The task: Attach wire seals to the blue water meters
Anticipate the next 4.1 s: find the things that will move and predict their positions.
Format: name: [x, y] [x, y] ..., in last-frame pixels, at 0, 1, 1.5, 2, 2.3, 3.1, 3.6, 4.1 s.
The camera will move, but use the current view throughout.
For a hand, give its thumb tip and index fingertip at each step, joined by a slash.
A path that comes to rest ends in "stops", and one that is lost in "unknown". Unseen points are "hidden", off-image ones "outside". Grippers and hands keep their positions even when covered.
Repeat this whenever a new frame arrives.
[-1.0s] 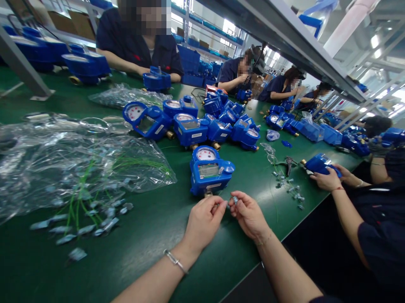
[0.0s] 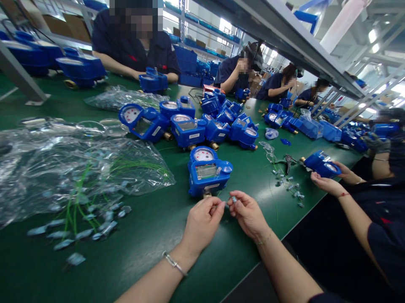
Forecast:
left hand: [224, 205]/[222, 210] [226, 206]/[227, 202] [231, 204]/[232, 193] [228, 205]/[230, 194] [230, 203]/[231, 193] [232, 201]/[233, 199] stops
right hand: [235, 203]/[231, 194] [229, 209]/[233, 196] [233, 207]/[236, 198] [232, 209]/[233, 197] [233, 209]/[231, 199] [233, 207]/[228, 212] [232, 210]/[227, 209] [232, 205]/[226, 209]

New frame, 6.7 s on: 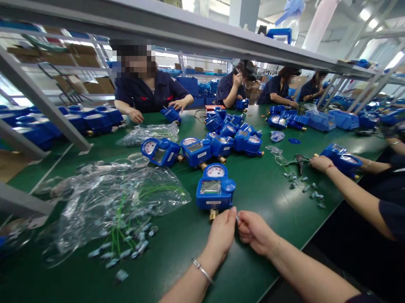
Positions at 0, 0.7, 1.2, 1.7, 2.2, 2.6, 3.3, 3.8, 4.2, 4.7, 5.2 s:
blue water meter: [214, 189] [215, 189] [214, 188] [218, 195] [220, 197] [209, 195] [210, 185] stops
pale blue seal with green wire: hidden hidden hidden hidden hidden [112, 235] [230, 252] [216, 204] [215, 206] [215, 206] [213, 220]
right hand: [239, 215]/[237, 227] [238, 222]/[236, 224] [235, 213]/[234, 220] [236, 220]/[236, 226] [233, 202]/[240, 185] [223, 186]/[213, 178] [231, 225]/[223, 220] [246, 190]/[243, 192] [231, 182]/[232, 184] [226, 184]/[228, 187] [240, 205]/[232, 194]

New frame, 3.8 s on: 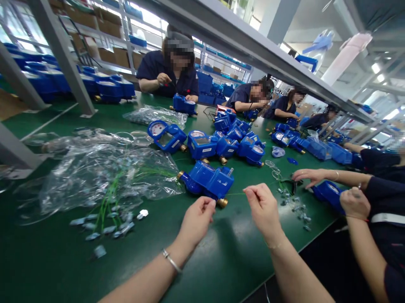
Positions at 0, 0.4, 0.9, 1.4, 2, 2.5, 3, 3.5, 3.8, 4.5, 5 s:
pale blue seal with green wire: [215, 200] [211, 203] [212, 203] [208, 215] [231, 212] [225, 216] [224, 217] [221, 219] stops
left hand: [217, 205]/[217, 209] [214, 203]/[216, 201] [215, 203]/[217, 199] [203, 228]/[200, 238] [218, 214]/[217, 219] [218, 219]/[218, 224] [219, 220]/[218, 227] [221, 214]/[220, 214] [222, 215]/[221, 218] stops
right hand: [249, 193]/[244, 195] [234, 183]/[233, 185] [228, 184]/[229, 188] [236, 208]/[231, 195] [237, 207]/[230, 204] [228, 220]/[225, 210] [220, 227]/[225, 210] [216, 228]/[228, 207] [219, 227]/[225, 220] [223, 223]/[218, 224] [223, 220]/[217, 228]

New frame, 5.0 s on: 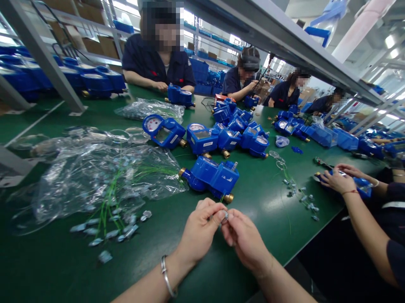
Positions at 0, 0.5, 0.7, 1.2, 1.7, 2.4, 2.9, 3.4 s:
pale blue seal with green wire: [225, 216] [226, 216] [226, 216] [225, 214] [221, 213] [217, 213] [217, 211] [217, 208]
left hand: [226, 212]/[230, 217] [226, 212]/[231, 215] [226, 211]/[230, 219] [225, 209]/[230, 217] [221, 208]/[221, 225] [220, 204]/[219, 222] [219, 199]/[219, 217] [218, 194]/[218, 213]
right hand: [229, 218]/[224, 226] [229, 221]/[224, 222] [230, 216]/[223, 228] [228, 212]/[224, 224] [221, 220]/[218, 227] [221, 215]/[216, 224] [219, 214]/[215, 217] [218, 211]/[217, 212]

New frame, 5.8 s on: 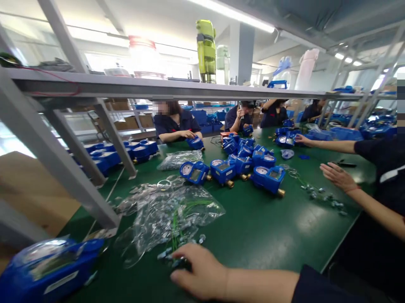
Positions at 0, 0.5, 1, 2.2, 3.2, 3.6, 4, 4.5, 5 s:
blue water meter: [268, 178] [268, 178] [264, 193] [239, 205] [240, 196] stops
pale blue seal with green wire: hidden hidden hidden [155, 237] [133, 218] [195, 195] [276, 238] [236, 227] [263, 233]
right hand: [175, 280]/[172, 255] [291, 167]/[289, 166] [279, 184]/[273, 182] [253, 205]/[254, 195] [189, 217]/[189, 198] [212, 188]/[205, 171] [281, 211]/[272, 209] [272, 216]/[267, 215] [276, 199]/[274, 200]

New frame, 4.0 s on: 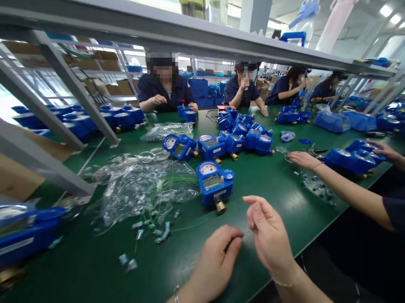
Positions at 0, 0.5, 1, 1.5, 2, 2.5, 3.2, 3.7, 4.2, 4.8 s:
pale blue seal with green wire: [244, 235] [204, 216] [235, 224] [250, 205] [252, 203] [254, 203] [243, 203] [245, 206] [244, 215] [248, 195]
left hand: [241, 240]/[247, 242] [201, 207]/[201, 206] [231, 216]/[231, 213] [239, 197]/[235, 192] [238, 198]/[236, 194] [239, 197]/[236, 193] [239, 198]/[234, 195] [244, 204]/[229, 198] [245, 221]/[244, 231] [237, 204]/[239, 212]
right hand: [255, 206]/[246, 203] [245, 210]/[241, 208] [256, 190]/[254, 189] [248, 184]/[247, 186] [249, 184]/[248, 185] [251, 184]/[250, 186] [238, 187]/[239, 189] [237, 188]/[238, 191] [247, 198]/[240, 191] [249, 199]/[245, 190]

